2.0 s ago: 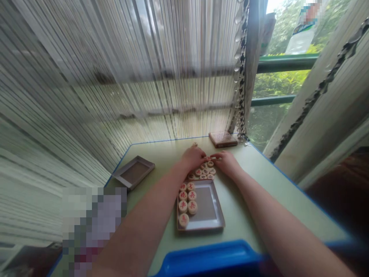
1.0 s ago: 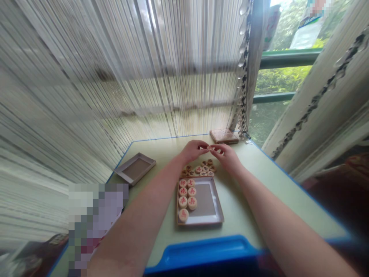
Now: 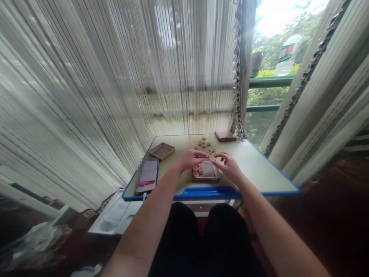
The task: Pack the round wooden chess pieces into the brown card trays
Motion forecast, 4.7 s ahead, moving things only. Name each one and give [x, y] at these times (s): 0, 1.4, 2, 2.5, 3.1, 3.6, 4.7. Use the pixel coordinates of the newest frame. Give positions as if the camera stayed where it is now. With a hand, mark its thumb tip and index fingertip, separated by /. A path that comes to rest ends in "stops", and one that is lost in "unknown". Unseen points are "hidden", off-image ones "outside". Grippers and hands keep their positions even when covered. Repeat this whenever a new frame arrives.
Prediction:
round wooden chess piece with red character: [212, 158] [201, 175] stops
left hand: [207, 161]/[209, 156] [197, 164]/[198, 164] [197, 165]/[198, 164] [198, 165]/[198, 165] [198, 165]/[198, 165] [198, 165]/[199, 165] [199, 152]/[200, 151]
right hand: [212, 161]/[212, 159] [212, 173]/[210, 175] [207, 179]/[205, 176] [207, 180]/[206, 179] [206, 180]/[205, 178] [206, 180]/[204, 178] [210, 153]/[206, 153]

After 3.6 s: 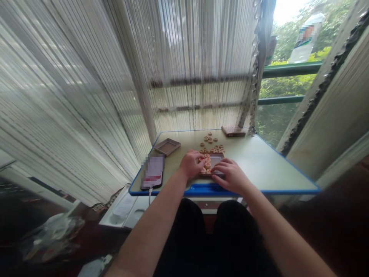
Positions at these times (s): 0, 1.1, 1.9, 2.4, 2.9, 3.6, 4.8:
round wooden chess piece with red character: hidden hidden [209, 148] [209, 147] [208, 140] [211, 154] [207, 171]
left hand: [205, 160]/[205, 161] [205, 147]/[206, 146] [209, 147]/[210, 147] [207, 147]/[208, 146] [209, 142]/[210, 138] [208, 154]/[209, 149] [207, 175]/[207, 171]
right hand: [213, 176]/[211, 173] [217, 147]/[213, 148] [210, 147]/[211, 149] [209, 146]/[210, 146] [210, 139]/[210, 139] [214, 157]/[213, 153] [211, 173]/[211, 168]

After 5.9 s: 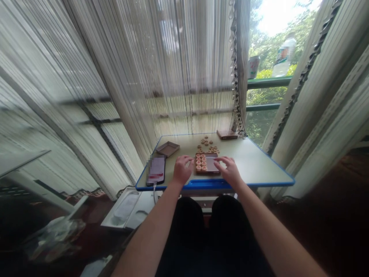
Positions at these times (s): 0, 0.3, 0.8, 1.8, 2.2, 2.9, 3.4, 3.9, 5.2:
left hand: [194, 161]/[196, 161] [198, 143]/[198, 141] [198, 145]/[200, 145] [198, 145]/[199, 144] [198, 147]/[199, 143] [199, 146]/[199, 144] [198, 146]/[201, 146] [198, 146]/[202, 147] [193, 146]/[198, 144]
right hand: [215, 163]/[213, 161] [212, 145]/[209, 143] [208, 142]/[207, 139] [204, 143]/[203, 142] [208, 144]/[204, 142] [204, 142]/[204, 141] [205, 144]/[202, 142] [205, 144]/[201, 142] [204, 146]/[202, 145]

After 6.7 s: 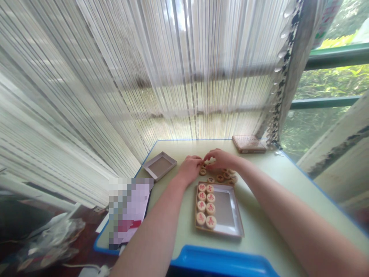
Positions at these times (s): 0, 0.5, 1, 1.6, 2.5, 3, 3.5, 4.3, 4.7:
left hand: [200, 163]/[204, 162] [199, 162]/[200, 161] [198, 162]/[200, 160] [209, 161]/[212, 160] [203, 166]/[205, 163] [202, 164]/[208, 162] [206, 168]/[215, 168] [209, 168]/[208, 163] [211, 164]/[211, 164]
right hand: [208, 167]/[204, 161] [207, 166]/[204, 162] [213, 167]/[209, 160] [231, 164]/[228, 159] [235, 164]/[229, 161] [236, 164]/[229, 163] [229, 168]/[223, 165] [231, 170]/[226, 167] [229, 175]/[225, 173]

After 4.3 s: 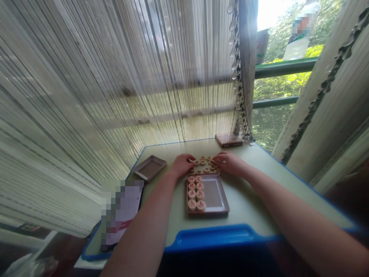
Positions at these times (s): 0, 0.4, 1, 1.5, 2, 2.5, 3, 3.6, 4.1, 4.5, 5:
round wooden chess piece with dark character: hidden [214, 165] [217, 164] [217, 164] [217, 164] [214, 167] [216, 170] [217, 173] [215, 181] stops
left hand: [196, 163]/[195, 160] [198, 159]/[198, 160] [201, 163]/[196, 173] [201, 164]/[195, 174] [192, 153]/[192, 164] [212, 171]/[210, 167] [215, 176]/[215, 169] [213, 177]/[214, 171] [206, 173]/[207, 172] [196, 167]/[203, 165] [196, 167]/[202, 166]
right hand: [216, 162]/[212, 161] [214, 167]/[211, 166] [215, 165]/[214, 164] [214, 167]/[216, 165] [214, 168]/[215, 167] [213, 169]/[217, 169] [216, 171]/[215, 170] [214, 177]/[214, 171] [213, 185]/[214, 180] stops

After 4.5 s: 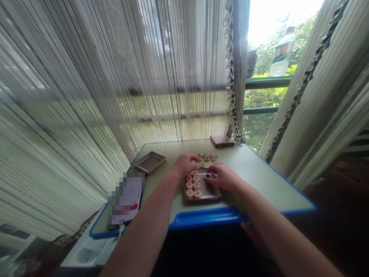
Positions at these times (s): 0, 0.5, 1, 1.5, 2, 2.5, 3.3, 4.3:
round wooden chess piece: hidden [193, 163] [190, 161] [181, 160] [181, 163] stops
left hand: [193, 162]/[199, 161] [193, 162]/[198, 161] [189, 160]/[194, 159] [180, 163]/[184, 157] [203, 172]/[205, 172] [208, 173]/[207, 173] [212, 174]/[209, 171] [213, 175]/[209, 172]
right hand: [207, 178]/[208, 175] [207, 178]/[208, 175] [208, 178]/[208, 175] [209, 176]/[208, 174] [208, 176]/[208, 174] [216, 166]/[214, 167] [221, 166]/[216, 166] [219, 165]/[218, 163]

